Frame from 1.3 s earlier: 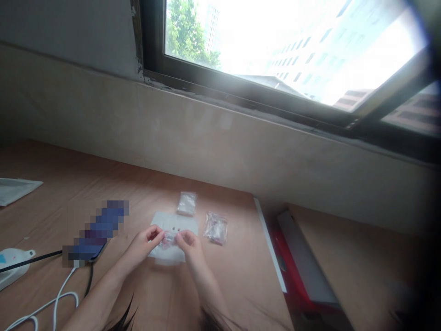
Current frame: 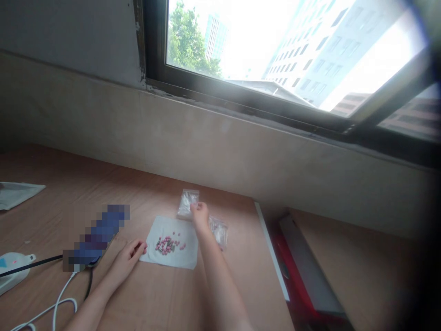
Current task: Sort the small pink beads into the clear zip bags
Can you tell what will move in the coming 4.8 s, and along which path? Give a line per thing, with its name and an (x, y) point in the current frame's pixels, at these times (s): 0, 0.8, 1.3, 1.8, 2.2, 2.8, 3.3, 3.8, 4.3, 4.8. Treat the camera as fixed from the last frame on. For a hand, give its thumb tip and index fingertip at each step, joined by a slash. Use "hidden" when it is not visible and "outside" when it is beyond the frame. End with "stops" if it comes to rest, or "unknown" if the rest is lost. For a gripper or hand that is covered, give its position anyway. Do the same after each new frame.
clear zip bag: (219, 233) (216, 233) (228, 245) (171, 259) (172, 266) (164, 276) (168, 261) (157, 254) (145, 254) (146, 253)
left hand: (146, 244)/(147, 250) (146, 245)/(147, 250) (146, 245)/(146, 248) (167, 249)/(169, 254) (165, 261)/(159, 268) (168, 260)/(163, 271) (169, 257)/(166, 264) (147, 247)/(143, 254) (138, 244)/(138, 251) (140, 239)/(141, 245)
right hand: (194, 206)/(196, 205) (219, 244)/(219, 244) (227, 242)/(227, 243) (187, 259)/(187, 256) (188, 253)/(193, 257) (170, 263)/(170, 270) (171, 256)/(169, 252) (169, 246)/(174, 246) (160, 255)/(164, 257) (161, 255)/(165, 257)

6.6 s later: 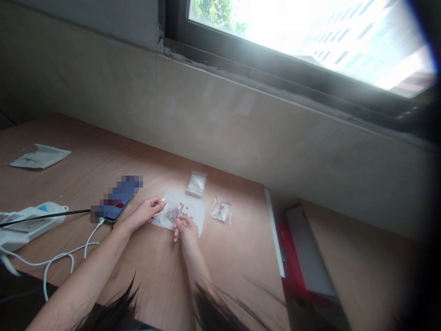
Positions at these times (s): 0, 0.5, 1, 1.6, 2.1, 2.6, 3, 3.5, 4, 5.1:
clear zip bag: (170, 212) (175, 217) (172, 226) (176, 230) (177, 231) (178, 230) (180, 220) (178, 215) (200, 179) (198, 183)
left hand: (168, 202)/(165, 209) (161, 207)/(165, 209) (176, 207)/(175, 212) (179, 211)/(177, 219) (180, 215)/(180, 221) (184, 214)/(182, 222) (183, 206)/(181, 213) (178, 200)/(176, 206) (164, 204)/(163, 209) (170, 201)/(171, 201)
right hand: (176, 218)/(178, 217) (188, 217)/(187, 215) (190, 212)/(188, 217) (186, 211)/(185, 217) (183, 213)/(183, 217) (185, 213)/(186, 219) (189, 209)/(190, 216) (183, 216)/(183, 217) (203, 185)/(203, 185) (221, 204)/(218, 203)

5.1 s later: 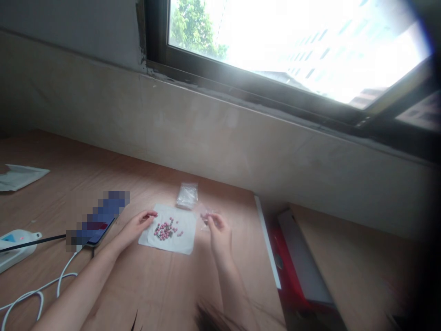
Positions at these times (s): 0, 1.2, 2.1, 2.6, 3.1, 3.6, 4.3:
clear zip bag: (207, 222) (170, 232) (169, 225) (163, 231) (152, 235) (149, 233) (152, 231)
left hand: (157, 217)/(158, 216) (171, 234)/(165, 240) (166, 230)/(160, 235) (153, 225)/(151, 235) (143, 230)/(140, 238) (138, 227)/(136, 238) (143, 220)/(143, 231)
right hand: (209, 216)/(206, 215) (172, 232)/(170, 240) (167, 229)/(164, 229) (171, 234)/(164, 233) (168, 233)/(170, 234) (162, 235)/(165, 237) (164, 234)/(166, 237)

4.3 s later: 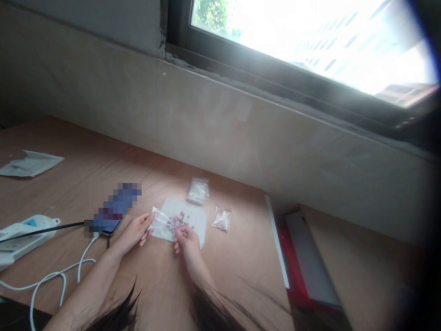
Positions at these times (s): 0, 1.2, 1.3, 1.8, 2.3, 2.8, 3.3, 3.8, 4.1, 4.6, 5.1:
clear zip bag: (165, 225) (177, 238) (175, 243) (176, 244) (183, 246) (185, 244) (196, 216) (200, 189) stops
clear zip bag: (222, 219) (222, 219) (222, 219) (222, 219) (222, 219) (222, 219) (222, 219) (222, 219) (225, 214) (182, 231) (181, 230)
left hand: (157, 214)/(157, 225) (173, 221)/(176, 224) (180, 221)/(182, 226) (179, 225)/(181, 233) (185, 227)/(185, 236) (184, 222)/(181, 234) (166, 218)/(168, 219) (163, 225)/(164, 226) (162, 225)/(164, 225) (169, 230)/(174, 221) (177, 237)/(171, 240)
right hand: (177, 229)/(179, 232) (195, 225)/(194, 223) (194, 227)/(192, 223) (191, 230)/(191, 235) (190, 226)/(190, 229) (191, 222)/(194, 230) (198, 219)/(198, 224) (213, 197)/(218, 195) (220, 217)/(216, 212) (192, 230)/(188, 228) (187, 233)/(187, 235)

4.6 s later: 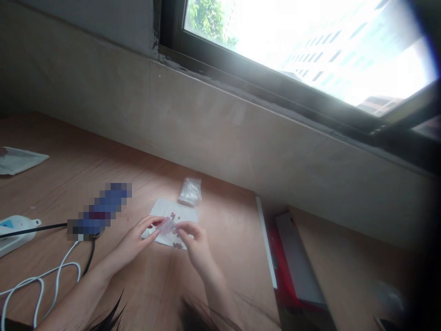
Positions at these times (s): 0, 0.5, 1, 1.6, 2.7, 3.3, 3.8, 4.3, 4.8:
clear zip bag: (170, 231) (170, 229) (174, 220) (166, 222) (176, 225) (157, 236) (151, 229) (154, 226) (161, 224)
left hand: (158, 230)/(163, 221) (165, 237)/(159, 240) (169, 228)/(160, 234) (163, 230)/(162, 235) (160, 218)/(162, 222) (146, 233)/(143, 238) (141, 224)/(138, 230) (146, 226)/(144, 234) (152, 222)/(149, 232)
right hand: (181, 230)/(177, 228) (176, 233)/(175, 235) (170, 225)/(168, 229) (166, 226)/(162, 232) (178, 231)/(174, 227) (170, 235)/(178, 236) (166, 232)/(166, 236) (167, 231)/(168, 235) (172, 230)/(170, 233)

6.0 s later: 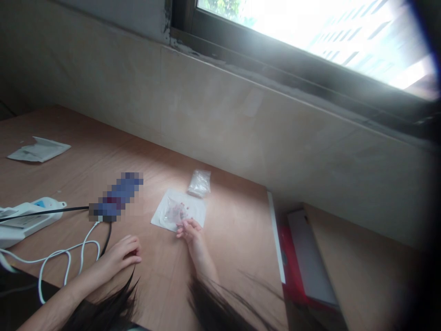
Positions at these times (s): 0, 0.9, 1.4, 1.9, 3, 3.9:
clear zip bag: (173, 213) (168, 215) (168, 216) (171, 221) (174, 234) (175, 244)
left hand: (143, 256)/(137, 259) (134, 241)/(135, 244) (131, 244)/(134, 248) (147, 230)/(149, 235) (176, 212)/(173, 218) (175, 217)/(173, 224)

